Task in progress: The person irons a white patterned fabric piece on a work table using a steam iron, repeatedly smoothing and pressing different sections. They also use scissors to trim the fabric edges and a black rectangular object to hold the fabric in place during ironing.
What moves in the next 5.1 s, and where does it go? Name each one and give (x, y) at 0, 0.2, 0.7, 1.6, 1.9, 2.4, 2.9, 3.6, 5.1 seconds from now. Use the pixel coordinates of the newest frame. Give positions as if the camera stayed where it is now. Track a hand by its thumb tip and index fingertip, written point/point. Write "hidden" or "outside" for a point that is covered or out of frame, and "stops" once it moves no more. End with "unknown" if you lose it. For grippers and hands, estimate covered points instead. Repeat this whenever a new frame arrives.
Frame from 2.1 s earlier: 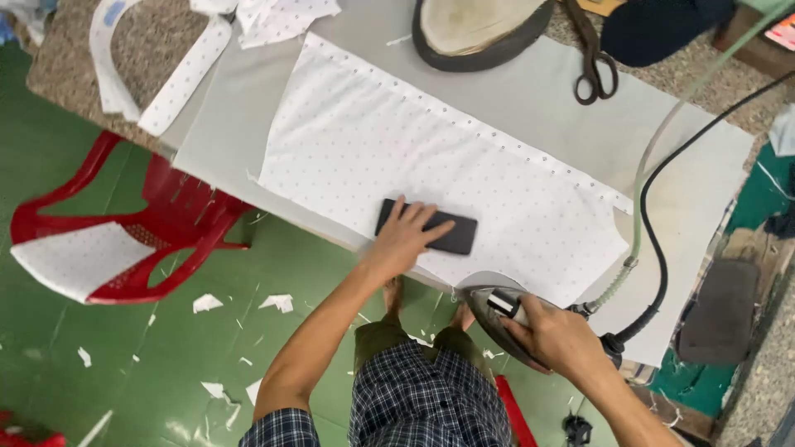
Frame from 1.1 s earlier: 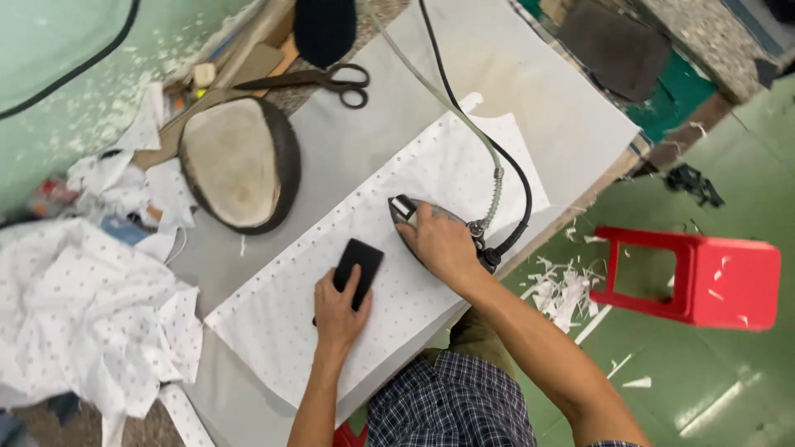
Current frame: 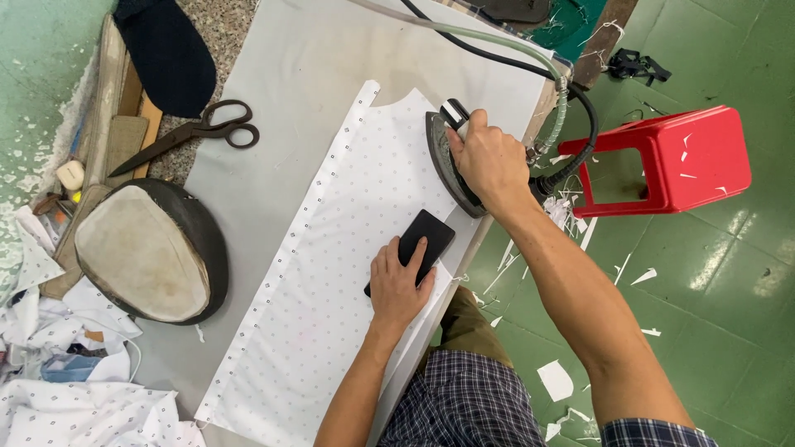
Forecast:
steam iron: (470, 165) (476, 159) (494, 111) (503, 56) (450, 108) (390, 214) (444, 114) (489, 39) (360, 440)
black rectangular block: (410, 256) (412, 254) (450, 199) (336, 308) (325, 333) (312, 327) (314, 322) (460, 157) (433, 254)
left hand: (431, 268)/(425, 239) (430, 266)/(426, 238) (472, 214)/(468, 185) (356, 296)/(325, 294) (342, 312)/(310, 320) (333, 305)/(302, 314) (333, 304)/(302, 314) (489, 153)/(445, 143) outside
right hand: (447, 136)/(476, 139) (454, 128)/(482, 132) (473, 79)/(503, 79) (502, 50)/(501, 3) (424, 125)/(415, 88) (359, 236)/(372, 211) (415, 116)/(436, 90) (529, 46)/(509, 16) outside/(348, 429)

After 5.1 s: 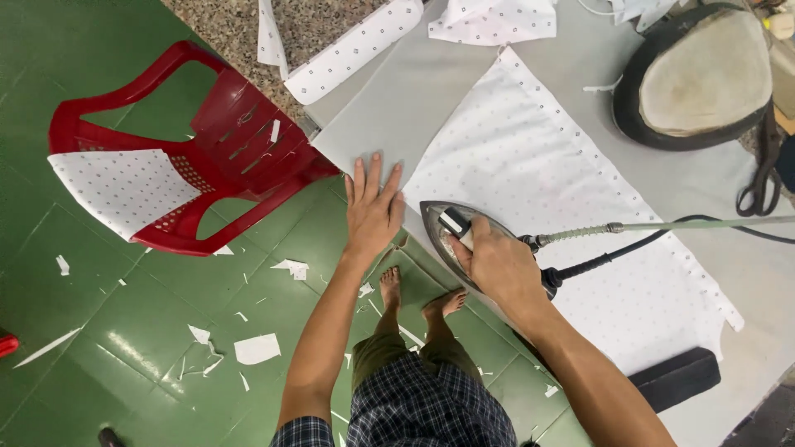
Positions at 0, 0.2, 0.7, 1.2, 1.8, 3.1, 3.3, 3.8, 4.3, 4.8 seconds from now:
steam iron: (472, 246) (452, 231) (438, 230) (440, 230) (410, 222) (631, 276) (695, 336) (737, 398) (718, 389) (525, 229)
black rectangular block: (668, 382) (668, 382) (668, 382) (701, 383) (539, 266) (506, 154) (514, 163) (551, 204) (556, 251) (391, 201)
left hand: (400, 195)/(401, 166) (392, 196)/(394, 165) (469, 320)/(474, 297) (573, 334)/(570, 335) (527, 276)/(518, 292) (493, 167)/(496, 132) (491, 170)/(495, 135) (514, 199)/(525, 167) (545, 264)/(557, 234) (396, 214)/(396, 186)
right hand: (453, 245)/(478, 232) (433, 229)/(460, 218) (411, 218)/(437, 208) (417, 214)/(430, 193) (381, 209)/(407, 199) (626, 253)/(641, 259) (706, 313)/(710, 328) (700, 435)/(762, 423) (727, 382)/(727, 379) (509, 228)/(522, 203)

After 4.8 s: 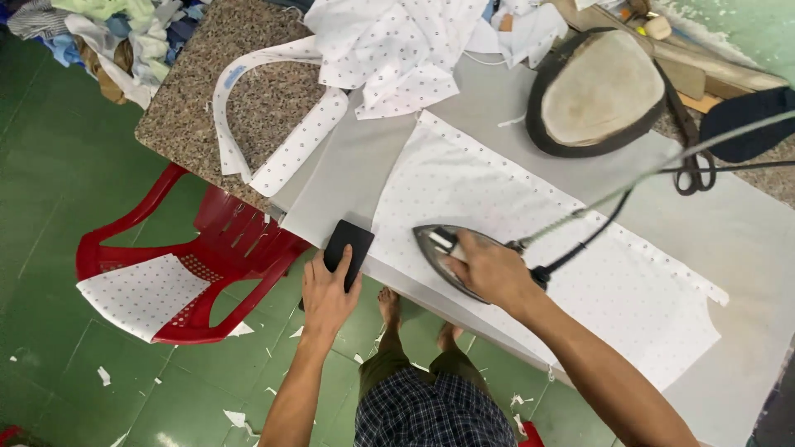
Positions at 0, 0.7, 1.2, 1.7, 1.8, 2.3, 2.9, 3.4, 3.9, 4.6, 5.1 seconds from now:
steam iron: (462, 260) (400, 199) (395, 175) (391, 156) (401, 162) (512, 250) (554, 287) (395, 234) (387, 262) (378, 273) (475, 287)
black rectangular block: (339, 263) (392, 248) (386, 236) (385, 240) (379, 242) (399, 163) (391, 146) (389, 152) (389, 150) (390, 150) (412, 207)
left hand: (356, 271)/(349, 247) (395, 254)/(410, 238) (397, 252)/(406, 226) (391, 257)/(402, 232) (389, 258)/(396, 234) (406, 182)/(418, 158) (401, 158)/(409, 141) (389, 134)/(401, 137) (392, 143)/(408, 142) (392, 176)/(407, 145) (428, 226)/(426, 195)
right hand: (447, 263)/(457, 237) (351, 189)/(367, 167) (345, 159)/(363, 140) (347, 132)/(368, 121) (361, 134)/(386, 128) (513, 216)/(542, 229) (561, 262)/(588, 256) (358, 211)/(385, 210) (350, 235)/(374, 245) (344, 263)/(367, 263) (462, 303)/(485, 288)

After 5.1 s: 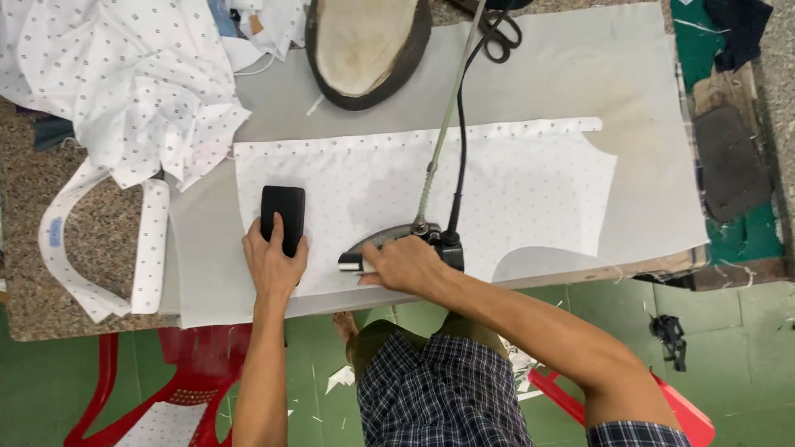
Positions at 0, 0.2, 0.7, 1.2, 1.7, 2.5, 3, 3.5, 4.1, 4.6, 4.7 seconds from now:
steam iron: (397, 255) (477, 216) (602, 214) (656, 170) (659, 182) stops
black rectangular block: (282, 230) (347, 218) (514, 203) (527, 194) (440, 185) stops
large dark tailor's scissors: (489, 25) (489, 25) (489, 25) (489, 25) (489, 25) (483, 38) (370, 303) (312, 360) (444, 345) (441, 362) (442, 355)
left hand: (302, 238)/(279, 213) (369, 230)/(351, 203) (534, 219)/(530, 187) (541, 218)/(546, 186) (465, 195)/(456, 168) (465, 193)/(454, 168) (261, 276)/(248, 258) (264, 309)/(220, 274) (304, 300)/(275, 261) (365, 276)/(356, 240) (365, 277)/(357, 240)
right hand: (362, 284)/(377, 257) (450, 211)/(473, 201) (630, 181)/(647, 191) (693, 176)/(726, 155) (533, 106)/(528, 85) (483, 78)/(510, 45) (387, 343)/(399, 340) (328, 389)/(336, 387) (427, 373)/(429, 365) (427, 394)/(407, 415) (435, 391)/(411, 384)

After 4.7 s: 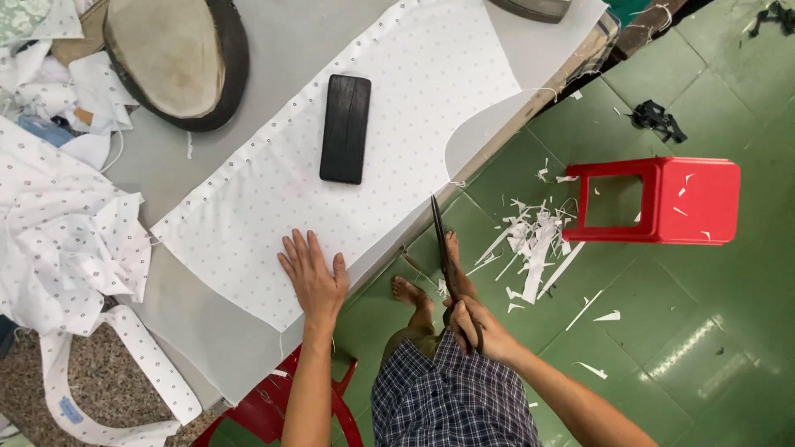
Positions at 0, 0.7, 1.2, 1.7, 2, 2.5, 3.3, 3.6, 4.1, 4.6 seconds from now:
large dark tailor's scissors: (448, 269) (447, 256) (520, 240) (584, 161) (575, 133) (561, 132) (544, 122) (543, 113) (534, 98) (525, 82)
left hand: (341, 256)/(312, 231) (340, 257)/(311, 234) (340, 257)/(312, 236) (464, 169)/(441, 141) (516, 114)/(496, 93) (508, 99)/(510, 88) stops
right hand: (463, 302)/(443, 312) (450, 285)/(430, 292) (523, 266)/(502, 278) (602, 198)/(586, 212) (605, 162)/(576, 186) (581, 167)/(560, 183) (556, 156)/(549, 178) (558, 146)/(542, 165) (545, 134)/(539, 159) (534, 117)/(526, 138)

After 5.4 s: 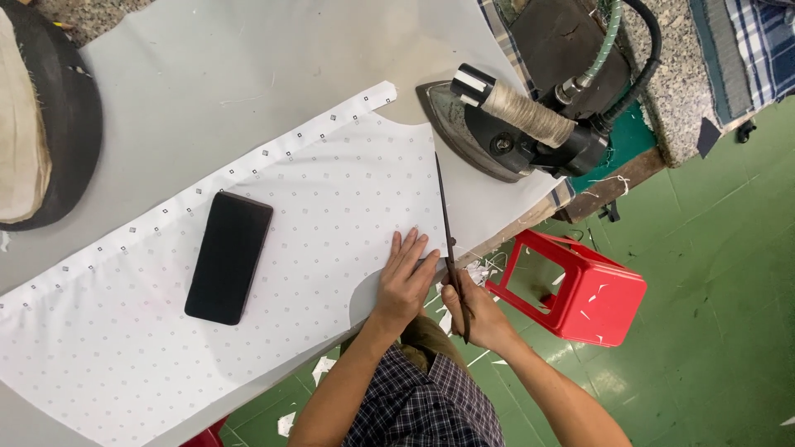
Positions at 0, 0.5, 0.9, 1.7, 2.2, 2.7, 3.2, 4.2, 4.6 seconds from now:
large dark tailor's scissors: (448, 243) (448, 230) (448, 225) (476, 250) (491, 242) (541, 227) (521, 253) (453, 216) (413, 124)
left hand: (435, 260)/(440, 252) (434, 261)/(439, 253) (433, 260)/(439, 252) (304, 279)/(253, 259) (193, 334)/(135, 325) (452, 198)/(435, 159) (456, 150)/(448, 140) (426, 244)/(419, 247) (424, 260)/(412, 251)
right hand: (442, 286)/(438, 291) (443, 271)/(438, 283) (445, 264)/(440, 279) (471, 313)/(472, 287) (496, 297)/(488, 277) (549, 293)/(535, 270) (532, 309)/(520, 301) (458, 257)/(445, 264) (406, 194)/(429, 164)

